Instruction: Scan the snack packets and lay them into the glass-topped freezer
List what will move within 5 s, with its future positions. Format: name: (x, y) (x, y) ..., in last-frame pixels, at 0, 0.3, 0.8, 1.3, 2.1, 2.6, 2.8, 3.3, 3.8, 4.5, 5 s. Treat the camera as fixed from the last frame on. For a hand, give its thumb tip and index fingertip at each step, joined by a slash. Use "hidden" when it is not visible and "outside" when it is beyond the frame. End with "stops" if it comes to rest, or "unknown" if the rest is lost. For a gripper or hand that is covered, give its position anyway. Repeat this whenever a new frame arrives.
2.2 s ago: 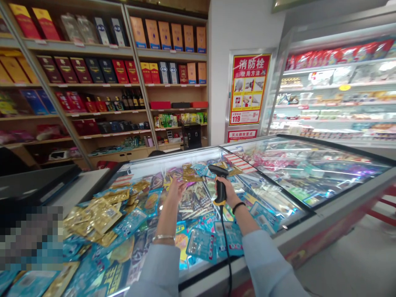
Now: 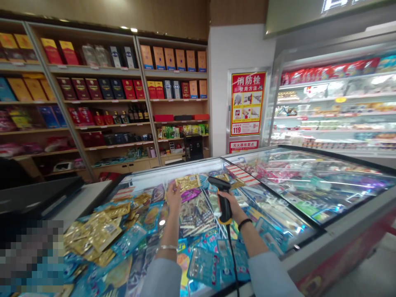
black and yellow barcode scanner: (223, 198) (222, 200) (219, 203) (137, 219) (123, 235) (125, 234) (124, 235) (129, 229) (152, 217) (237, 196) (234, 200)
gold snack packet: (187, 183) (189, 185) (178, 186) (85, 225) (93, 221) (96, 219) (94, 219) (97, 217) (108, 215) (120, 211) (120, 211)
left hand: (181, 184)/(178, 181) (183, 186)/(180, 181) (171, 185)/(167, 179) (72, 215)/(82, 205) (83, 225)/(83, 222) (80, 222)/(81, 222) (79, 223)/(80, 222) (82, 219)/(82, 217) (96, 210)/(97, 209) (196, 195)/(199, 188) unknown
right hand: (219, 192)/(219, 196) (218, 193)/(218, 197) (214, 195)/(211, 198) (134, 213)/(135, 218) (118, 226)/(117, 230) (121, 224)/(121, 228) (121, 224)/(120, 228) (124, 219)/(124, 227) (146, 205)/(147, 211) (233, 190)/(233, 194) (226, 195)/(228, 199)

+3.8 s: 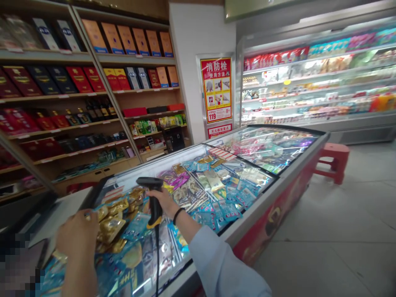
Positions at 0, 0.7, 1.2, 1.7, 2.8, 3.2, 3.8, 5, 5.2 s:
black and yellow barcode scanner: (153, 200) (221, 169) (218, 173) (219, 173) (221, 173) (218, 174) (136, 206) (131, 211) (133, 208)
gold snack packet: (106, 213) (118, 206) (118, 206) (118, 206) (118, 206) (118, 206) hidden hidden hidden
blue snack packet: (191, 166) (191, 166) (192, 165) (193, 165) (197, 168) (187, 158) (93, 225) (89, 237) (85, 239)
left hand: (91, 212)/(90, 212) (187, 178)/(188, 172) unknown
right hand: (146, 192)/(148, 197) (217, 165)/(217, 169) (212, 171)/(214, 174) (213, 171)/(214, 173) (214, 171)/(216, 173) (212, 172)/(213, 175) (128, 202)/(131, 207) (125, 204)/(124, 209) (129, 204)/(127, 206)

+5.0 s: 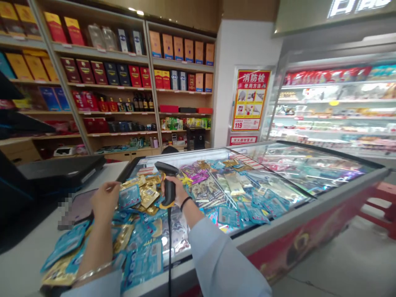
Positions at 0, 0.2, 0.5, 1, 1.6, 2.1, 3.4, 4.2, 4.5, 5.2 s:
black and yellow barcode scanner: (168, 184) (173, 181) (218, 181) (260, 177) (266, 168) (294, 178) (273, 182) (255, 179) stops
blue snack packet: hidden hidden hidden (215, 165) (215, 165) (227, 167) (216, 179) (224, 175) stops
bunch of gold and blue snack packets: (235, 165) (235, 165) (235, 165) (235, 165) (235, 165) (241, 163) (253, 196) stops
left hand: (117, 187)/(118, 186) (122, 182)/(123, 181) (158, 167)/(160, 165) (205, 180)/(204, 180) (211, 166)/(204, 163) (236, 160)/(230, 157) (216, 182)/(209, 176) (218, 173)/(215, 167) unknown
right hand: (166, 176)/(163, 181) (172, 176)/(168, 178) (215, 176)/(212, 178) (261, 171)/(255, 174) (263, 164)/(263, 168) (290, 170)/(286, 174) (272, 176)/(266, 179) (252, 174)/(248, 178) stops

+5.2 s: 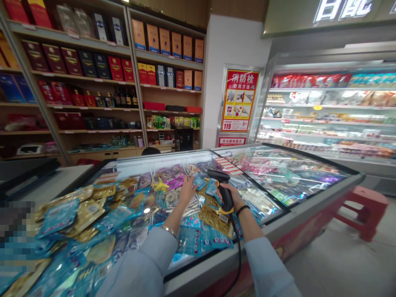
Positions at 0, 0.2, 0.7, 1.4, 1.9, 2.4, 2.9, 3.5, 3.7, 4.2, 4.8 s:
black and yellow barcode scanner: (223, 190) (224, 190) (224, 192) (227, 191) (208, 196) (118, 205) (100, 213) (100, 212) (103, 214) (161, 195) (229, 189)
blue snack packet: (199, 181) (195, 176) (193, 173) (192, 170) (134, 166) (55, 214) (71, 215) (72, 213) (72, 212) (67, 215) (60, 219)
left hand: (196, 185)/(196, 178) (193, 182)/(193, 172) (190, 180)/(189, 166) (189, 179)/(188, 162) (133, 175)/(121, 154) (39, 204)/(49, 187) (47, 211)/(46, 208) (49, 205)/(48, 209) (48, 204)/(48, 206) (79, 185)/(81, 177) (196, 187)/(196, 182)
right hand: (221, 184)/(216, 188) (222, 184)/(217, 187) (221, 185)/(217, 189) (225, 186)/(220, 187) (206, 190)/(201, 192) (111, 195)/(109, 200) (95, 204)/(91, 210) (97, 199)/(91, 210) (97, 198)/(91, 208) (162, 188)/(159, 189) (228, 184)/(224, 185)

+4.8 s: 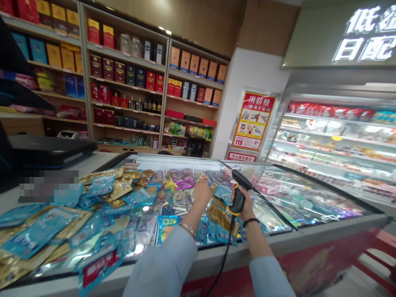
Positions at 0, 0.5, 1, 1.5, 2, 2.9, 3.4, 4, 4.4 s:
black and yellow barcode scanner: (239, 191) (247, 196) (247, 196) (247, 196) (244, 199) (241, 202) (239, 201) (208, 198) (142, 197)
gold snack packet: (205, 188) (211, 190) (211, 183) (206, 177) (205, 173) (203, 170) (203, 171) (130, 161) (56, 188)
left hand: (207, 187)/(207, 183) (212, 192)/(204, 187) (208, 190)/(204, 184) (199, 177)/(198, 175) (196, 173)/(196, 169) (194, 171)/(194, 167) (195, 171)/(195, 167) (121, 164)/(122, 159) (41, 191)/(46, 186)
right hand: (239, 187)/(234, 188) (247, 191)/(243, 192) (251, 189)/(244, 192) (250, 191)/(242, 192) (246, 192)/(238, 194) (240, 193)/(233, 196) (240, 193)/(232, 196) (207, 188)/(204, 196) (136, 191)/(138, 200)

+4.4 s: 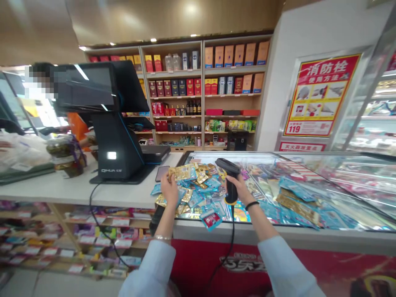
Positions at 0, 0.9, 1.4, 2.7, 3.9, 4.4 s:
black and yellow barcode scanner: (230, 180) (213, 175) (217, 173) (230, 181) (364, 212) (359, 207)
gold snack packet: (180, 173) (186, 183) (187, 186) (187, 184) (194, 181) (194, 181)
left hand: (172, 175)/(171, 172) (175, 180)/(175, 179) (175, 179)/(175, 179) (180, 180)/(180, 184) (283, 182)/(282, 183) (277, 177)/(277, 177)
right hand: (226, 176)/(227, 182) (209, 172)/(211, 177) (213, 169)/(214, 173) (227, 177)/(227, 183) (355, 202)/(354, 213) (350, 198)/(349, 205)

